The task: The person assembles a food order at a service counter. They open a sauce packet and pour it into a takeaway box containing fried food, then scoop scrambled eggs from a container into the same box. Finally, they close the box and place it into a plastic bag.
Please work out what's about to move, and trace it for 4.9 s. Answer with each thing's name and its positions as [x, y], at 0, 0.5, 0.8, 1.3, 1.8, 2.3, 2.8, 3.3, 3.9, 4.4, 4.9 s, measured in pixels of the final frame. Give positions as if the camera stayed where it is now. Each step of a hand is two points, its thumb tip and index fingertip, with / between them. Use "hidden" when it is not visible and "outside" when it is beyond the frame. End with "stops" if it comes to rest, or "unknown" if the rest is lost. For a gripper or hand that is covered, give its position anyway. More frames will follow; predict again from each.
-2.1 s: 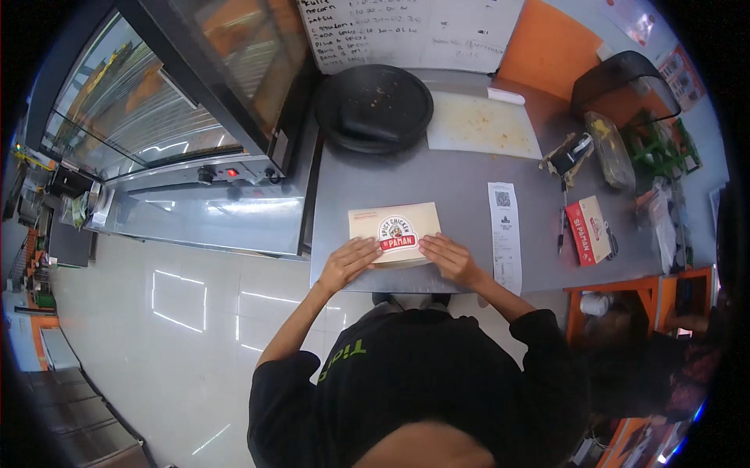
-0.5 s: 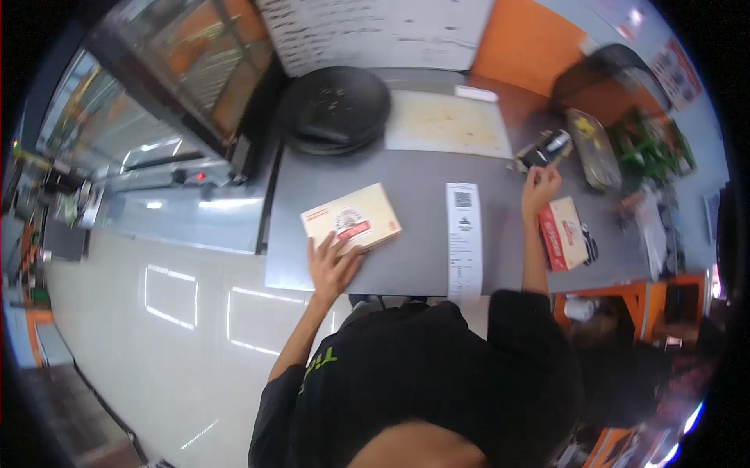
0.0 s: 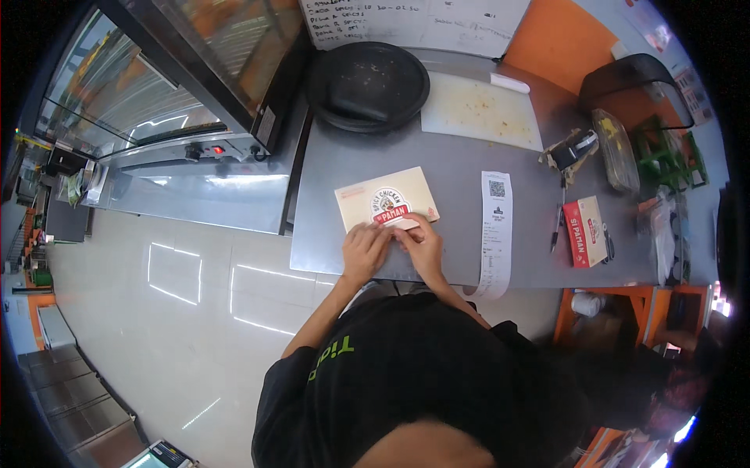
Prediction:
beige takeaway box with chicken logo: [387, 202] [389, 204] [389, 204] [389, 204] [389, 204] [389, 204] [423, 217] [533, 295] [612, 266] [599, 239] [619, 241]
long white receipt with QR code: [497, 232] [494, 231] [500, 226] [499, 228] [397, 233] [370, 240] [387, 221] [515, 293] [608, 249] [595, 220] [618, 219]
left hand: [389, 238]/[387, 231] [463, 261]/[457, 224] [503, 240]/[474, 211] [507, 219]/[503, 221] [399, 263]/[394, 258] [373, 262]/[365, 259] [383, 251]/[377, 236] [514, 221]/[514, 229] [596, 204]/[600, 207] [580, 179]/[579, 173] [634, 222]/[618, 207]
right hand: [399, 230]/[405, 215] [502, 226]/[531, 216] [501, 219]/[510, 214] [494, 172]/[485, 173] [385, 165]/[383, 163] [371, 177]/[372, 162] [424, 240]/[400, 180] [519, 324]/[529, 270] [594, 273]/[621, 235] [588, 250]/[605, 209] [658, 275]/[658, 274]

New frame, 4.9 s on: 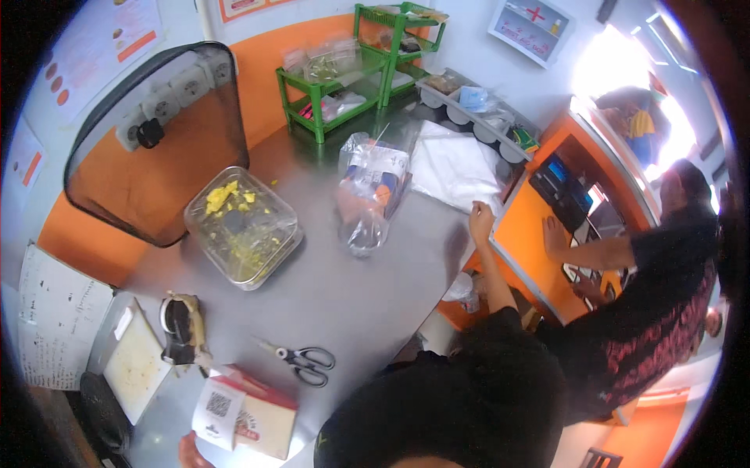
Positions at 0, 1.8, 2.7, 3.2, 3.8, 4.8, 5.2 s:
plastic-wrapped blue and orange package with cups: [371, 191] [358, 188] [325, 162] stops
clear plastic carrier bag: hidden [408, 226] [404, 222] [390, 238] [372, 264] [367, 302] [372, 285]
left hand: [197, 456]/[187, 438] [361, 240]/[330, 235] [357, 237]/[330, 244] [338, 290]/[329, 279] [367, 296]/[323, 306] [360, 323]/[306, 333] [338, 332]/[337, 338]
right hand: [476, 206]/[475, 203] [380, 202]/[389, 170] [369, 178]/[360, 172] [421, 172]/[412, 172] [372, 293]/[369, 286] [378, 264]/[375, 266] [385, 230]/[387, 221]

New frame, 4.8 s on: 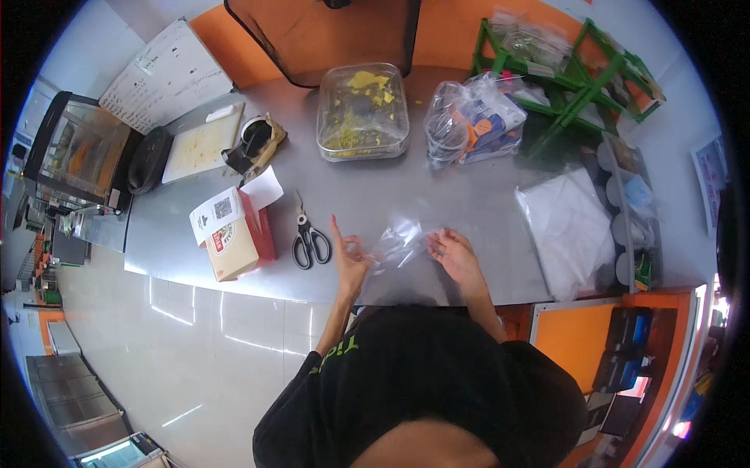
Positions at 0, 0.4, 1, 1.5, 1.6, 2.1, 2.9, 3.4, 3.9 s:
clear plastic carrier bag: [401, 248] [413, 238] [408, 211] [418, 257] [420, 258] [417, 252] [425, 255] [451, 212] [435, 215]
left hand: [379, 256]/[337, 222] [352, 240]/[347, 242] [358, 208]/[359, 175] [363, 285]/[367, 243] [364, 287]/[368, 243] [361, 278]/[371, 238] [378, 296]/[391, 270] [447, 256]/[475, 215] [413, 246]/[403, 208]
right hand: [439, 232]/[436, 232] [469, 213]/[478, 208] [463, 215]/[458, 204] [536, 103]/[535, 98] [540, 101]/[541, 98] [538, 107]/[539, 104] [550, 100]/[547, 95] [459, 185]/[444, 176] [432, 196]/[418, 179]

